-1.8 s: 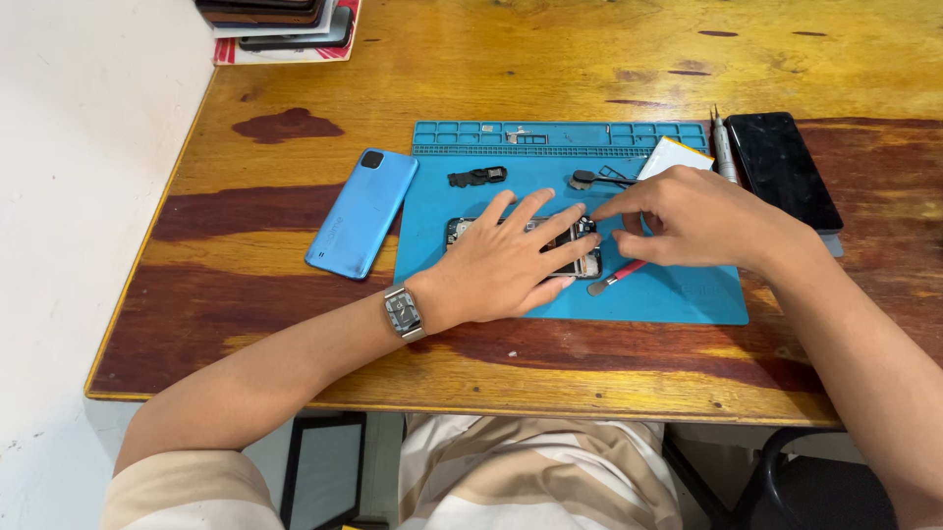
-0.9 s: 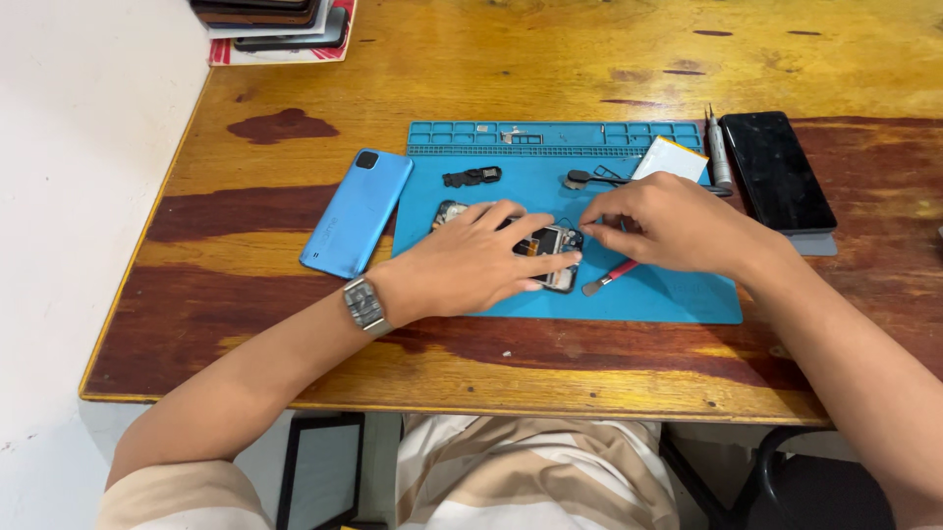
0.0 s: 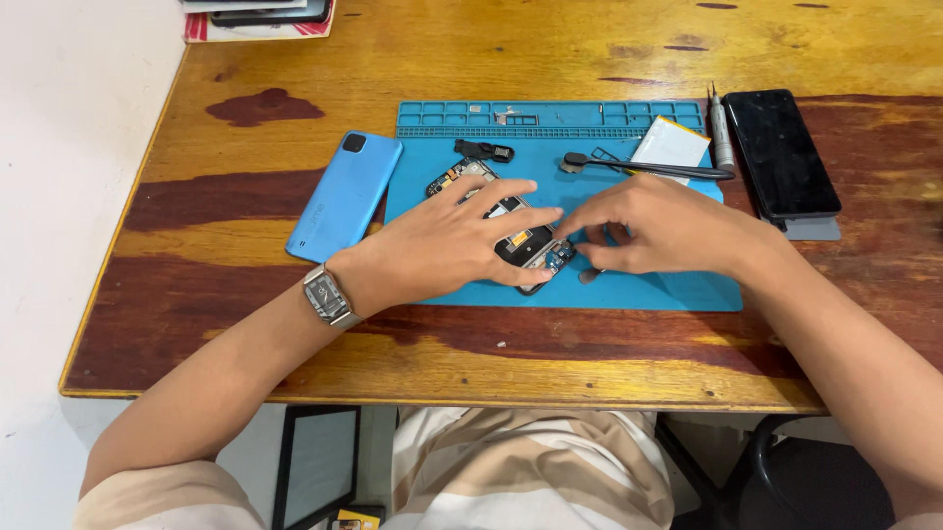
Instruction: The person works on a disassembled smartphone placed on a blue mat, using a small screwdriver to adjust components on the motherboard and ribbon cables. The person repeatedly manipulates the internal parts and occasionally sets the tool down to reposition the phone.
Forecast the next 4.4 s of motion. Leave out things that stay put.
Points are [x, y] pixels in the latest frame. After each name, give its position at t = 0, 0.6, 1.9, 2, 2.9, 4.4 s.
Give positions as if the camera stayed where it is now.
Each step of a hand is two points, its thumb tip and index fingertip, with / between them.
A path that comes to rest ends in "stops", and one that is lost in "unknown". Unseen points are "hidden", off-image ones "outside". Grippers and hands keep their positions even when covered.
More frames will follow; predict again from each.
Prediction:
disassembled smartphone: [501, 227] [522, 221] stops
left hand: [502, 260]/[549, 280] [513, 304]/[541, 286] [534, 292]/[549, 277] stops
right hand: [590, 258]/[557, 238] [581, 295]/[572, 264] [580, 260]/[571, 246] [583, 255]/[574, 243] [587, 293]/[578, 279] [602, 281]/[586, 270]

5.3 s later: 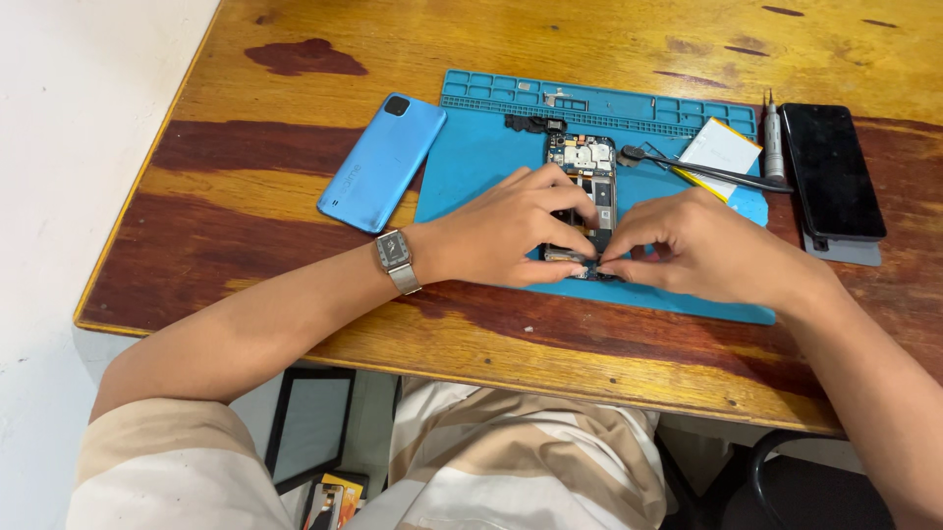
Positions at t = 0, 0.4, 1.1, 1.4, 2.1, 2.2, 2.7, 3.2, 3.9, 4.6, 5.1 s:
left hand: [574, 280]/[586, 263] [569, 273]/[576, 242] [618, 304]/[609, 258] [606, 279]/[601, 268] [585, 276]/[582, 269] [582, 275]/[579, 267] [583, 270]/[581, 262] stops
right hand: [612, 277]/[601, 263] [603, 271]/[585, 261] [636, 262]/[616, 250] [632, 264]/[616, 249] [638, 271]/[607, 258] [640, 272]/[611, 261] [639, 278]/[613, 263] [640, 280]/[613, 262] [649, 271]/[626, 253] [628, 254]/[632, 269] [625, 255]/[631, 271]

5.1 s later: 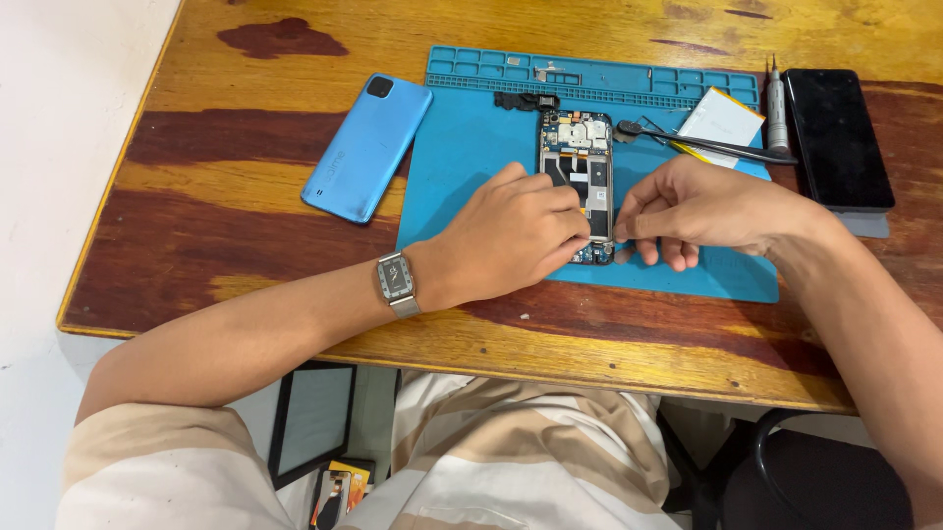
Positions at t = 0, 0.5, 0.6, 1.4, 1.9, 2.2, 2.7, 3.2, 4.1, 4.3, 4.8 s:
left hand: [582, 246]/[574, 238] [575, 247]/[572, 239] [575, 248]/[572, 240] [575, 250]/[571, 241] [573, 252]/[574, 241] [574, 251]/[573, 240] [570, 249]/[571, 241] [568, 263]/[574, 241] [568, 273]/[571, 249] stops
right hand: [620, 231]/[627, 247] [617, 238]/[630, 251] [616, 237]/[632, 250] [619, 241]/[631, 255] [622, 255]/[600, 238] [623, 258]/[597, 241] [616, 273]/[600, 250] [617, 272]/[602, 248] [616, 269]/[602, 245] [616, 266]/[601, 244] [615, 274]/[593, 253]

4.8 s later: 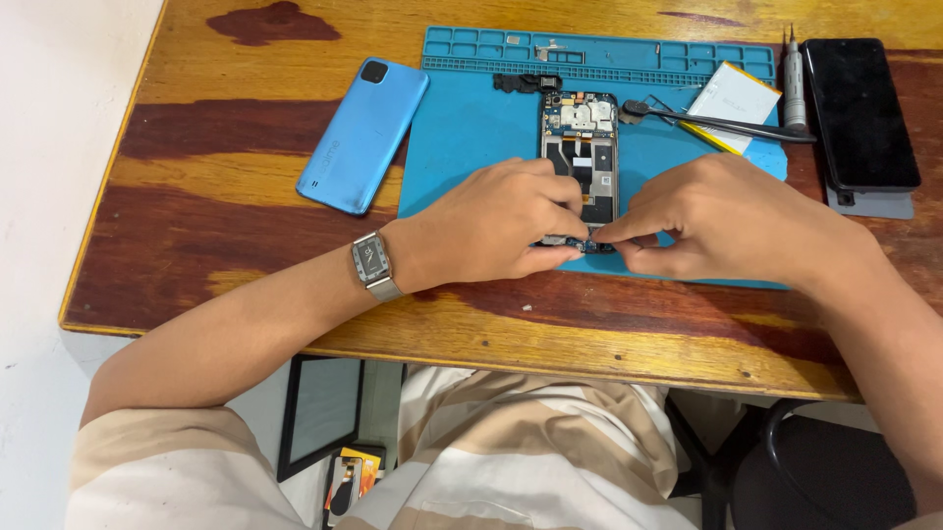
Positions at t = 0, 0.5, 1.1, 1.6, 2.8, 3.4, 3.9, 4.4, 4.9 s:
left hand: [571, 264]/[579, 243] [572, 262]/[574, 247] [570, 263]/[569, 246] [576, 245]/[576, 232] [567, 254]/[577, 235] [568, 267]/[576, 249] stops
right hand: [623, 262]/[599, 240] [621, 278]/[594, 245] [622, 273]/[599, 244] [623, 272]/[595, 245] [623, 267]/[602, 242] [623, 264]/[605, 240] [623, 265]/[604, 240] [624, 267]/[607, 240] [629, 291]/[601, 257]

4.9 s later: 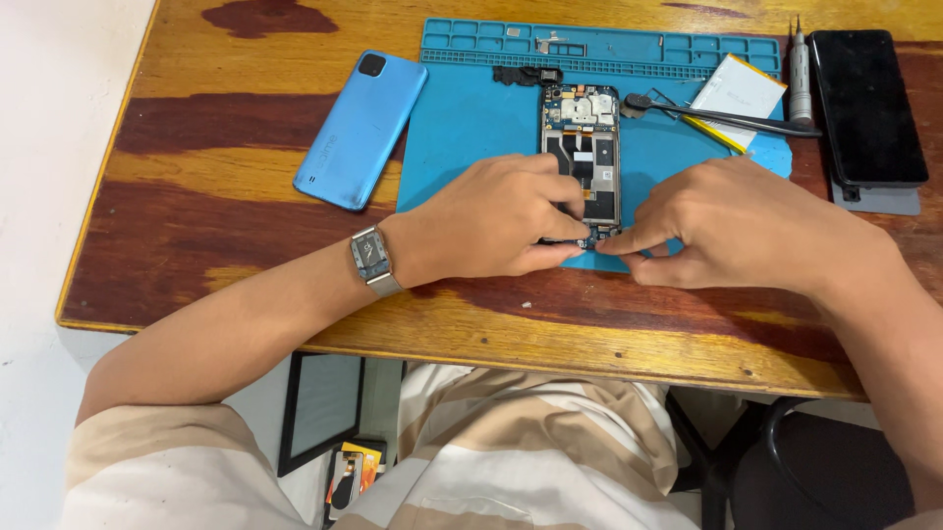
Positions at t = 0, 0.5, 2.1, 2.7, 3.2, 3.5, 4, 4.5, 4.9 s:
left hand: [570, 263]/[579, 240] [571, 260]/[582, 238] [573, 260]/[566, 239] [638, 336]/[621, 304] outside [594, 290]/[586, 269] [557, 271]/[575, 241] [560, 287]/[579, 244] [561, 285]/[579, 243]
right hand: [632, 285]/[604, 251] [632, 284]/[603, 250] [633, 281]/[602, 249] [634, 276]/[617, 241] [636, 280]/[605, 244] [635, 278]/[605, 247] [641, 276]/[604, 247] [631, 259]/[601, 237] [630, 260]/[595, 233]

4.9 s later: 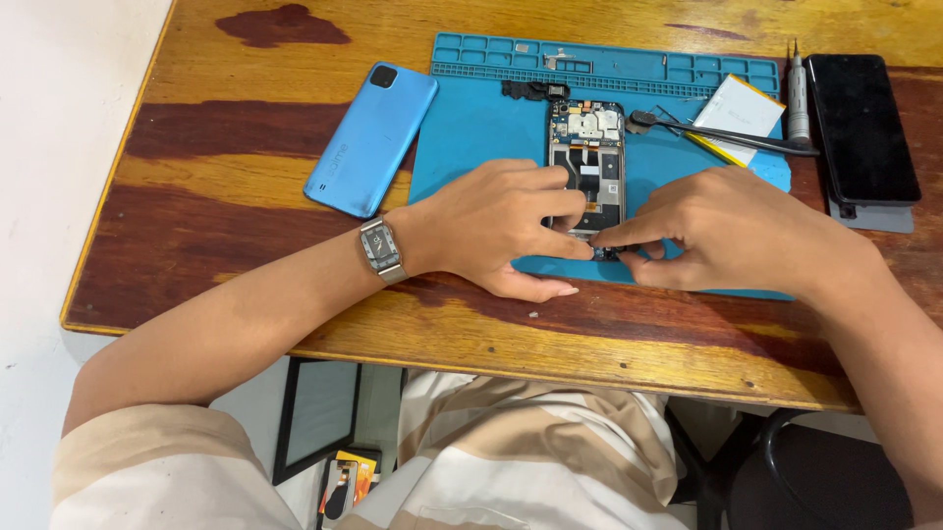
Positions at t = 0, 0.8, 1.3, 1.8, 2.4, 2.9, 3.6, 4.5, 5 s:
right hand: [630, 274]/[596, 247] [625, 272]/[593, 250] [626, 279]/[593, 247] [627, 276]/[597, 246] [626, 276]/[598, 243] [627, 278]/[599, 243] [630, 271]/[614, 241] [625, 286]/[609, 249] [617, 283]/[637, 267]

